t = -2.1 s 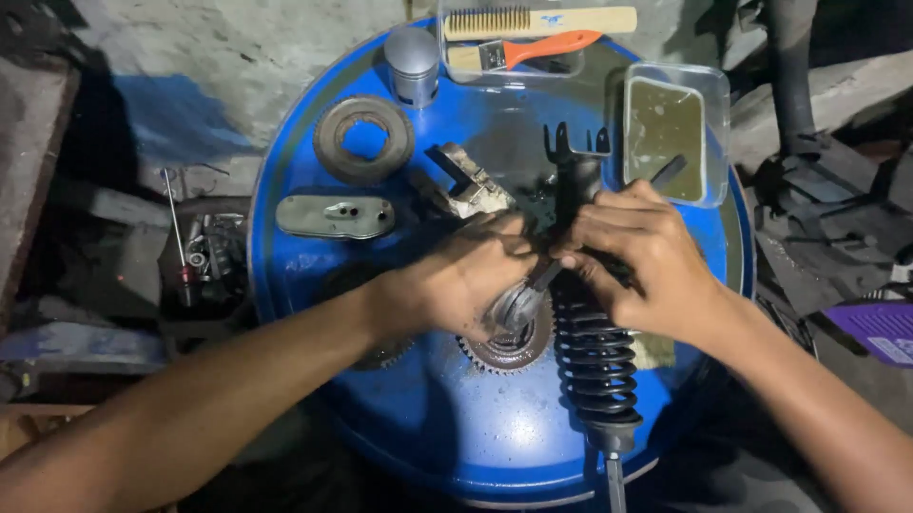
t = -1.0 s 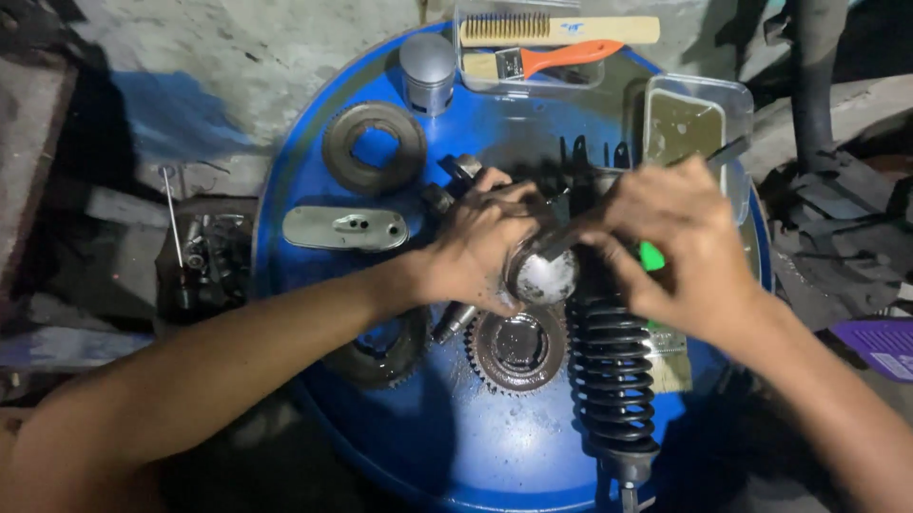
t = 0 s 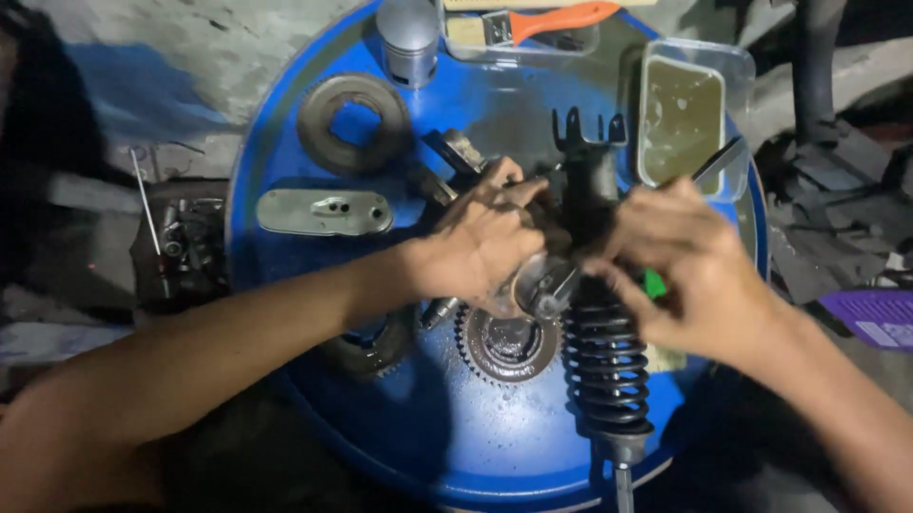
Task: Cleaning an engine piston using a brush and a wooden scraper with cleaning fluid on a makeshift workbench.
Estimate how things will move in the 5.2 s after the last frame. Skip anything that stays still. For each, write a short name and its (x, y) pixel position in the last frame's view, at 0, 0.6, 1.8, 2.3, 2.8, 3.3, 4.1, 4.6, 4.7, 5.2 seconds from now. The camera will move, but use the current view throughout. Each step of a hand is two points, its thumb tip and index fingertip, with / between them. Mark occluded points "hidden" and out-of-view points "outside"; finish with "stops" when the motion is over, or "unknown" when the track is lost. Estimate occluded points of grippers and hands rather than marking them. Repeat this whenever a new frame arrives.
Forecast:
thin black brush: (639, 222) (616, 262) (631, 259) (632, 268) (656, 257) (657, 255) (648, 262) (626, 285) (652, 264) (741, 167)
left hand: (527, 327)/(542, 253) (522, 327)/(550, 253) (533, 320)/(551, 255) (526, 315)/(547, 255) (519, 320)/(553, 254) (525, 316)/(556, 252) (522, 316)/(552, 252) (524, 312)/(557, 256) (520, 311)/(551, 260) (518, 318)/(568, 246)
right hand: (612, 272)/(594, 289) (609, 287)/(591, 307) (622, 295)/(598, 305) (620, 301)/(591, 312) (615, 293)/(596, 295) (611, 298)/(588, 303) (607, 297)/(592, 294) (606, 316)/(593, 304) (618, 287)/(597, 294) (737, 188)/(718, 168)

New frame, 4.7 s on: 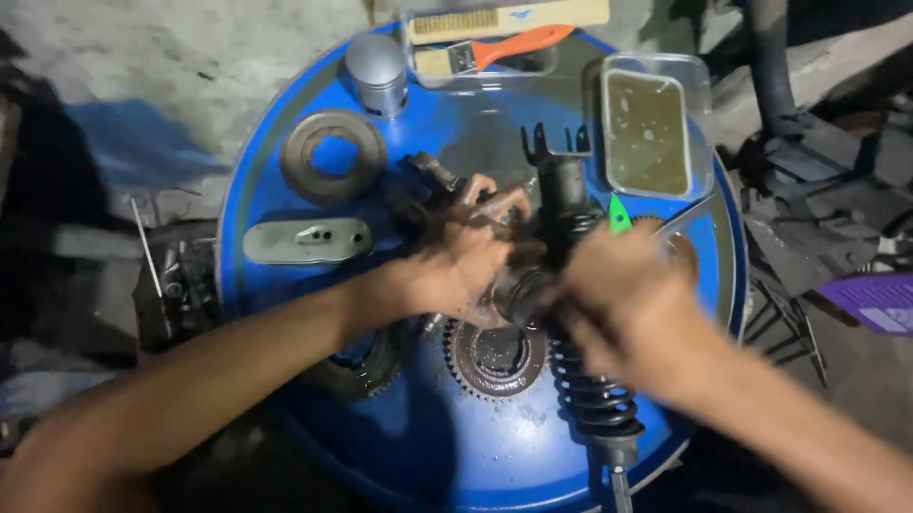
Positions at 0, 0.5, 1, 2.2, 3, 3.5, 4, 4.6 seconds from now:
dirty metal piston: (516, 291) (520, 286) (519, 289) (519, 291) (509, 214) (521, 216) (542, 252) (534, 274)
thin black brush: (616, 262) (702, 164) (623, 269) (641, 261) (699, 140) (692, 140) stops
left hand: (505, 321)/(529, 268) (505, 328)/(544, 254) (512, 326)/(528, 257) (519, 327)/(531, 256) (533, 214)/(529, 146) (542, 251)/(528, 147) (570, 249)/(576, 215) (582, 286)/(584, 238)
right hand: (587, 287)/(568, 296) (701, 184)/(682, 166) (586, 292)/(578, 302) (623, 254)/(608, 267) (684, 171)/(713, 148) (675, 166)/(703, 148) stops

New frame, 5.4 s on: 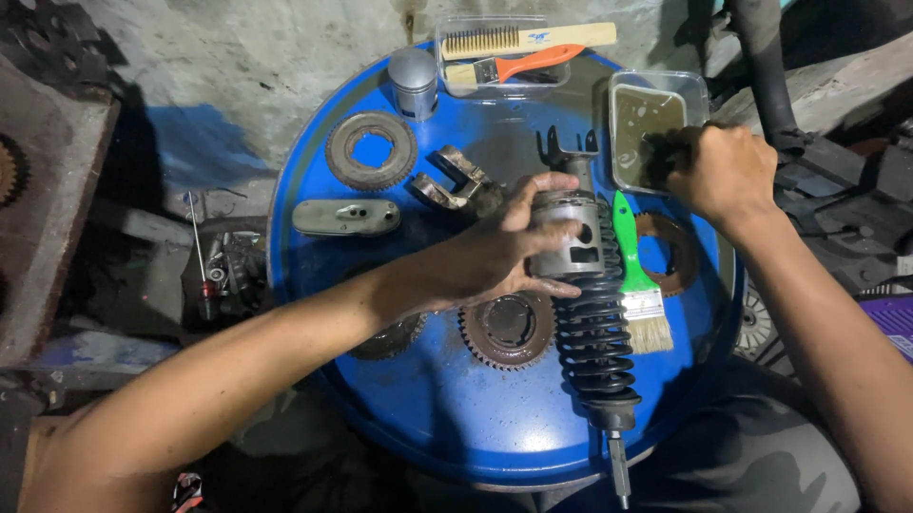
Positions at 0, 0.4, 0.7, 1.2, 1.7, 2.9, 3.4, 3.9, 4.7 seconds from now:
dirty metal piston: (566, 235) (557, 243) (557, 242) (563, 247) (548, 239) (534, 252) (544, 268) (531, 281) (529, 267)
thin black brush: (690, 148) (689, 148) (690, 147) (690, 148) (716, 131) (637, 211) (648, 220) (600, 262) (626, 218)
left hand: (580, 235)/(586, 189) (597, 279)/(577, 258) (574, 266)/(587, 210) (566, 284)/(586, 204) (578, 244)/(587, 212) (544, 279)/(547, 260) (548, 293)/(550, 277) (544, 311)/(547, 284) (540, 292)/(529, 279)
right hand: (675, 174)/(698, 161) (675, 175)/(687, 154) (678, 174)/(699, 161) (677, 173)/(698, 158) (711, 161)/(720, 151) (586, 254)/(593, 256) (597, 254)/(611, 256) (584, 271)/(590, 289) (574, 264)/(593, 270)

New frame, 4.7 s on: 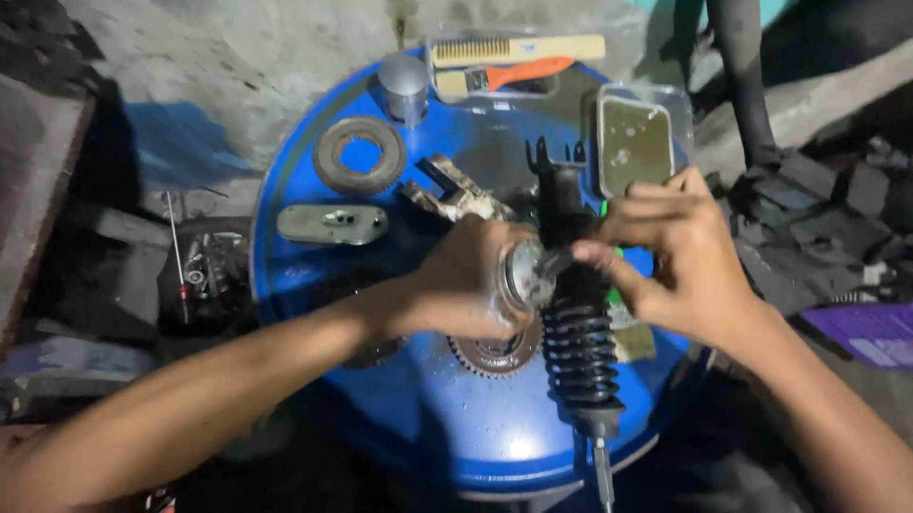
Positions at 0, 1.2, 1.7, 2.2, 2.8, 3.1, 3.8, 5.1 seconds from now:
thin black brush: (616, 231) (592, 267) (611, 257) (621, 233) (587, 268) (615, 244) (609, 229) (588, 272)
left hand: (530, 302)/(519, 289) (536, 307)/(540, 283) (535, 315)/(541, 284) (536, 312)/(540, 286) (539, 315)/(535, 282) (528, 312)/(538, 283) (524, 300)/(519, 282) (537, 331)/(542, 283)
right hand: (565, 275)/(583, 281) (566, 281)/(598, 303) (571, 275)/(589, 286) (578, 274)/(599, 288) (561, 285)/(588, 294) (561, 283)/(586, 289) (562, 270)/(586, 274) (551, 302)/(571, 304)

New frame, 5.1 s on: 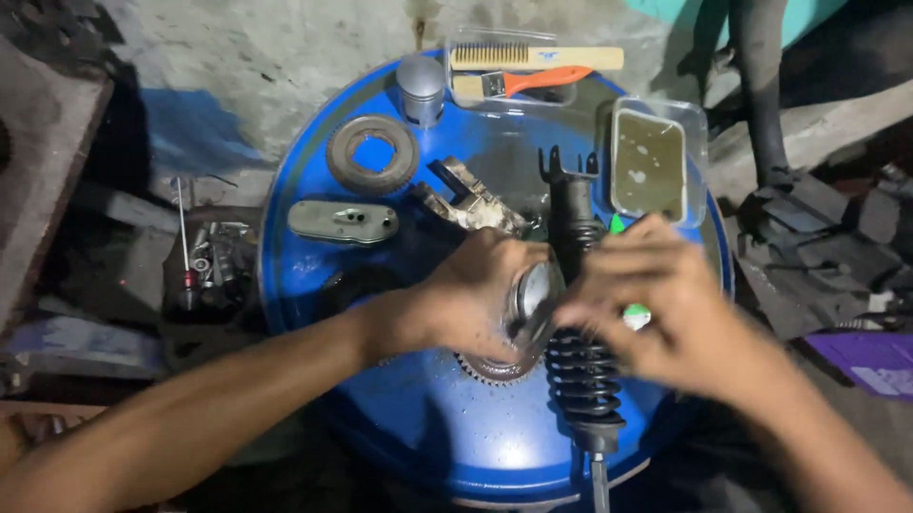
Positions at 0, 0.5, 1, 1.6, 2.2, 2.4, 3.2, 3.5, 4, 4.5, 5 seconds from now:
dirty metal piston: (525, 298) (531, 276) (533, 286) (529, 288) (477, 278) (453, 261) (479, 221) (499, 238) (512, 253) (505, 257) (502, 260)
thin black brush: (593, 282) (565, 282) (593, 243) (629, 189) (604, 169) (603, 170) (578, 117) (516, 69) (509, 68) (513, 76) (516, 85)
wooden-handled wire brush: (536, 57) (536, 57) (536, 57) (536, 57) (536, 57) (536, 57) (536, 57) (536, 57) (536, 57) (515, 48) (518, 45)
left hand: (539, 337)/(545, 290) (553, 297)/(547, 278) (537, 308)/(566, 275) (520, 309)/(555, 264) (477, 306)/(515, 245) (483, 306)/(479, 252) (506, 244)/(502, 205) (525, 277)/(522, 231) (535, 293)/(535, 241) (530, 300)/(530, 246) (526, 302)/(526, 250)
right hand: (556, 311)/(575, 313) (543, 311)/(562, 317) (535, 327)/(572, 262) (577, 212)/(618, 207) (610, 192)/(601, 161) (625, 182)/(603, 155) (591, 115)/(578, 100) (537, 67)/(535, 36) (538, 106)/(544, 79) (539, 99)/(555, 112) (557, 80)/(542, 69)

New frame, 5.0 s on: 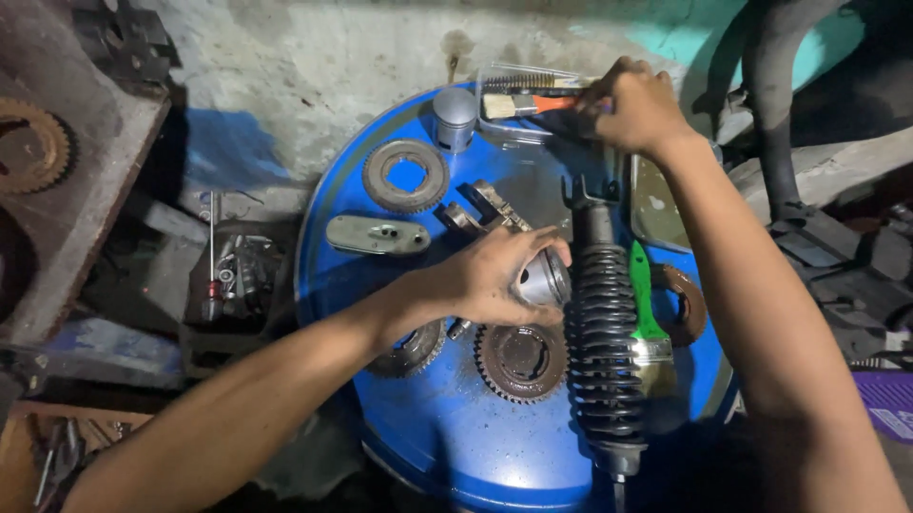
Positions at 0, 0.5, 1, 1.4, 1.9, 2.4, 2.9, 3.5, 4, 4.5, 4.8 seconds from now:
dirty metal piston: (539, 278) (539, 278) (534, 273) (543, 281) (510, 282) (506, 290) (511, 312) (529, 322) (539, 330) (521, 328) (520, 334)
wooden-handled wire brush: (566, 83) (569, 80) (578, 64) (622, 43) (702, 221) (703, 226) (754, 216) (613, 417) (621, 395) (619, 400) (589, 357)
left hand: (561, 320)/(563, 270) (553, 313)/(561, 266) (557, 316)/(559, 268) (562, 326)/(567, 274) (531, 330)/(540, 274) (524, 333)/(526, 273) (532, 356)/(527, 293) (548, 360)/(535, 303) (550, 365)/(534, 312) (541, 366)/(530, 299) (550, 354)/(532, 309)
right hand: (591, 116)/(576, 105) (595, 79)/(606, 64) (617, 58)/(647, 38) (700, 99)/(677, 57) (748, 295)/(734, 257) (743, 268)/(722, 246) (749, 280)/(739, 232) (611, 470)/(616, 397) (605, 435)/(613, 371) (604, 450)/(608, 381) (571, 417)/(584, 352)

